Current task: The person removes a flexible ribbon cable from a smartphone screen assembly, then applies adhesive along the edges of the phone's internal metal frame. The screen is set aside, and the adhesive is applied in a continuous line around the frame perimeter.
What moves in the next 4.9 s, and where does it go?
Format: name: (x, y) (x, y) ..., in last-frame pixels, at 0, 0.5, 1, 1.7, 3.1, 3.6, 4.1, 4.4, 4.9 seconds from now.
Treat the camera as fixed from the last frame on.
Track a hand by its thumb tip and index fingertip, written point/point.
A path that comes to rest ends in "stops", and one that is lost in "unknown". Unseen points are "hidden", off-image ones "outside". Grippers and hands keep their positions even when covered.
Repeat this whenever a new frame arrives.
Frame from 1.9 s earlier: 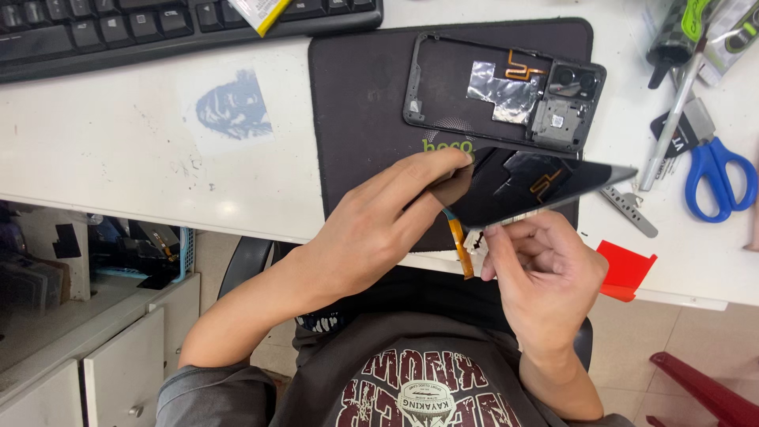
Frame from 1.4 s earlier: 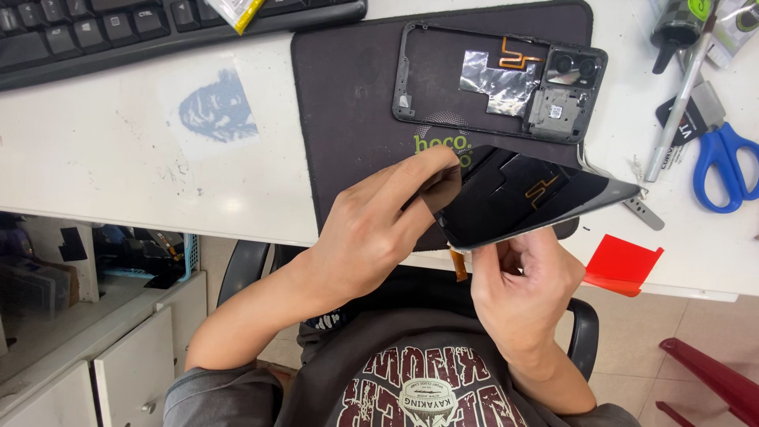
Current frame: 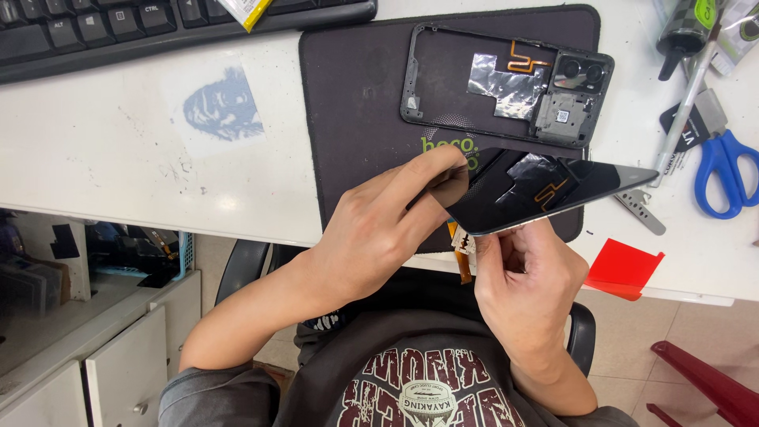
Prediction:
phone screen with orange ribbon cable: (536, 189) (536, 187) (535, 187) (532, 185) (532, 182) (533, 182) (531, 176) stops
right hand: (482, 220)/(488, 211) (478, 220)/(485, 218) (479, 220)/(486, 221) (475, 220)/(483, 227) (476, 221)/(482, 222) (474, 221)/(483, 222) (477, 220)/(480, 213) (478, 218)/(478, 217) (478, 219)/(478, 209)

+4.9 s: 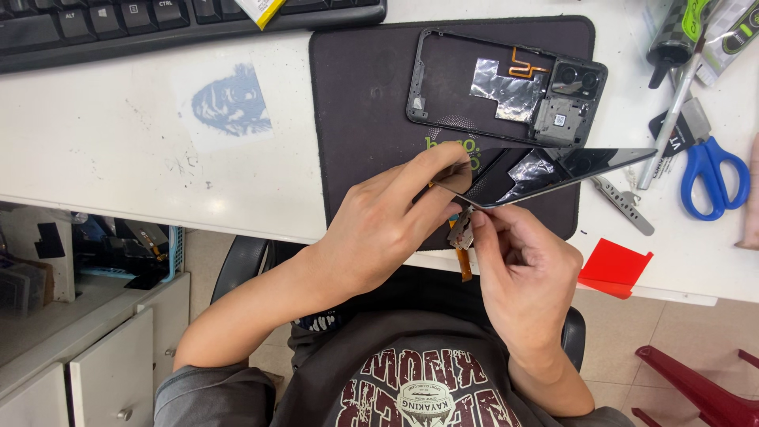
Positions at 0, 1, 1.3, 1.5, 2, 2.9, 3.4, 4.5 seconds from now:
phone screen with orange ribbon cable: (534, 171) (535, 167) (533, 165) (537, 161) (538, 156) (536, 143) (527, 137) (535, 148)
double-edge razor blade: (461, 229) (461, 226) (461, 227) (461, 227) (463, 225) (471, 229) (537, 221) (537, 221)
curved metal tweezers: (620, 202) (620, 202) (620, 202) (620, 202) (620, 202) (620, 202) (620, 202) (495, 245)
left hand: (455, 212)/(450, 185) (452, 215)/(456, 180) (453, 214)/(453, 183) (451, 214)/(451, 183) (451, 214)/(455, 181) (451, 214)/(462, 169) (449, 212)/(464, 168) (450, 212)/(452, 176)
right hand: (478, 216)/(479, 206) (472, 219)/(475, 198) (470, 219)/(476, 195) (470, 219)/(475, 195) (473, 218)/(479, 194) (490, 220)/(498, 194) (598, 202)/(622, 168) (493, 247)/(497, 229)

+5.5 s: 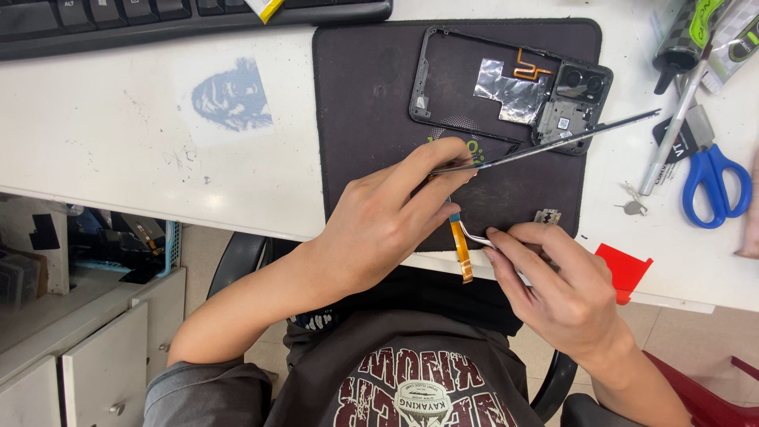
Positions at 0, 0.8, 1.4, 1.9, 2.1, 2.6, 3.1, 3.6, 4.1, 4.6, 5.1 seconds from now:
phone screen with orange ribbon cable: (542, 146) (543, 145) (540, 147) (540, 172) (535, 143) (524, 121) (535, 136) (528, 138) (541, 148) (544, 146) (545, 143)
curved metal tweezers: (497, 247) (490, 245) (493, 242) (494, 239) (494, 238) (508, 206) (541, 191) (481, 247) (479, 248) (491, 242) (490, 244)
blue protective film with pull tab: (454, 217) (454, 217) (454, 219) (451, 214) (448, 212) (463, 191) (451, 211) stops
left hand: (454, 212)/(468, 171) (456, 212)/(469, 170) (454, 213)/(468, 171) (460, 245)/(464, 183) (460, 242)/(470, 174) (456, 245)/(471, 172) (455, 245)/(475, 172) stops
right hand: (491, 248)/(496, 230) (483, 248)/(490, 228) (485, 247)/(492, 220) (488, 244)/(496, 220) (486, 241)/(495, 218) (510, 211)/(514, 192) (549, 197)/(559, 187) (468, 250)/(469, 217) (471, 246)/(463, 209) (496, 246)/(490, 218) (493, 252)/(490, 228)

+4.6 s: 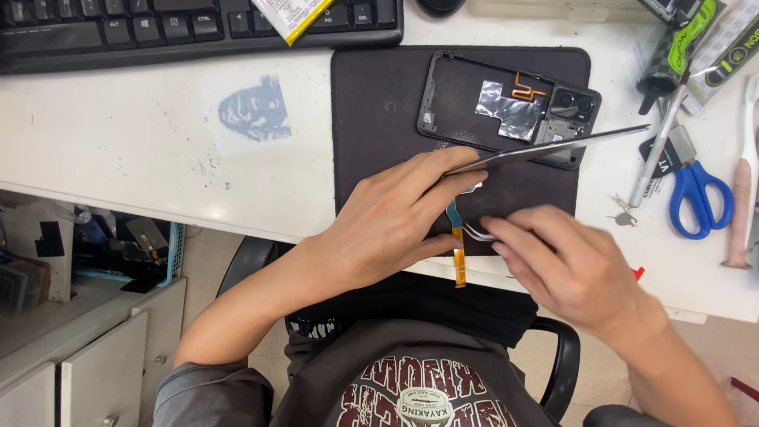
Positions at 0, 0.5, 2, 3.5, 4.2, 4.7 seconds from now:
phone screen with orange ribbon cable: (540, 151) (541, 149) (537, 149) (518, 216) (526, 198) (525, 197)
left hand: (451, 250)/(480, 174) (455, 248)/(480, 172) (452, 249)/(480, 174) (459, 237)/(465, 194) (454, 254)/(463, 193) (455, 258)/(464, 193)
right hand: (496, 245)/(491, 217) (493, 252)/(491, 228) (508, 247)/(490, 219) (541, 230)/(548, 209) (486, 249)/(482, 228) (484, 245)/(484, 217)

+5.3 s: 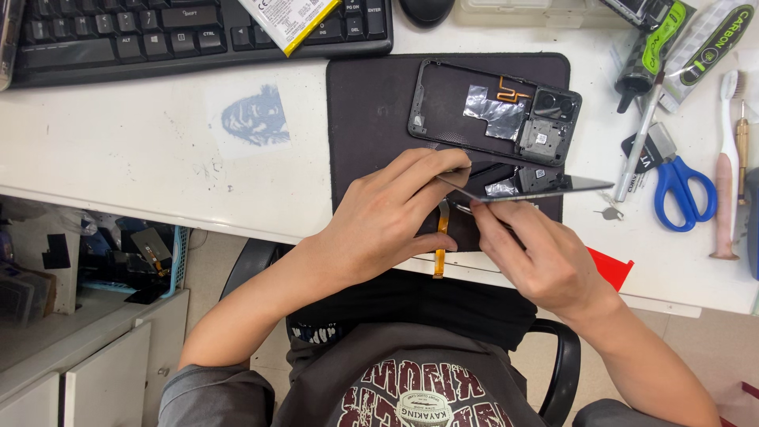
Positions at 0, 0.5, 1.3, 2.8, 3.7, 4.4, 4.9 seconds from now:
phone screen with orange ribbon cable: (516, 181) (513, 189) (513, 172) (493, 201) (479, 235) (460, 258) (466, 279)
curved metal tweezers: (472, 211) (476, 209) (494, 201) (630, 223) (639, 229) stops
left hand: (446, 251)/(455, 183) (445, 213)/(450, 187) (444, 214)/(455, 179) (448, 241)/(429, 207) (427, 270)/(436, 219) (412, 278)/(466, 199) (409, 250)/(452, 210)
right hand: (489, 235)/(482, 205) (490, 228)/(486, 206) (499, 209)/(499, 191) (617, 217)/(629, 202) (505, 270)/(502, 243) (487, 306)/(475, 290) (507, 323)/(495, 304)

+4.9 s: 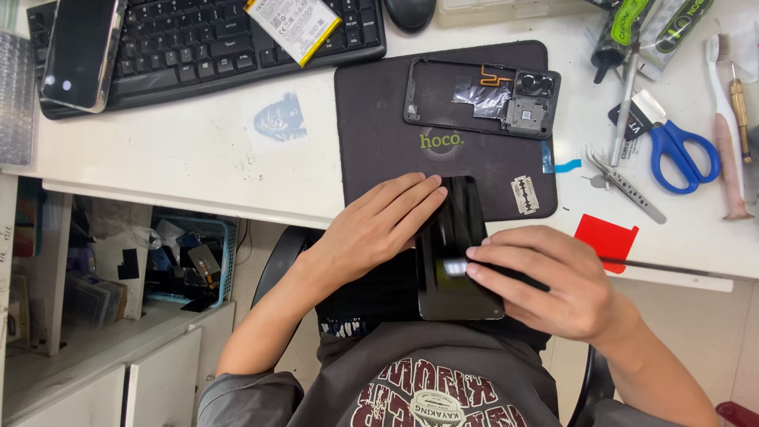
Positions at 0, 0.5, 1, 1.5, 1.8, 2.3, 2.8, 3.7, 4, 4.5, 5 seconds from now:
phone screen with orange ribbon cable: (457, 249) (468, 193) (482, 180) (461, 211) (448, 193) (462, 192) (469, 196) (472, 193) (473, 192) (472, 192) (466, 190)
left hand: (410, 232)/(440, 188) (428, 254)/(438, 186) (434, 270)/(437, 169) (377, 205)/(486, 181) (380, 170)/(486, 188) (397, 166)/(502, 180) (406, 168)/(507, 193) (419, 168)/(505, 180) (409, 171)/(496, 176) (408, 174)/(500, 182) (398, 172)/(497, 182)
right hand: (497, 288)/(477, 263) (502, 185)/(505, 162) (526, 157)/(527, 144) (492, 161)/(484, 164) (510, 249)/(498, 228) (456, 311)/(455, 308) (450, 297)/(454, 287) (462, 272)/(459, 231) (464, 273)/(459, 214) (465, 273)/(476, 240) (461, 273)/(472, 226)

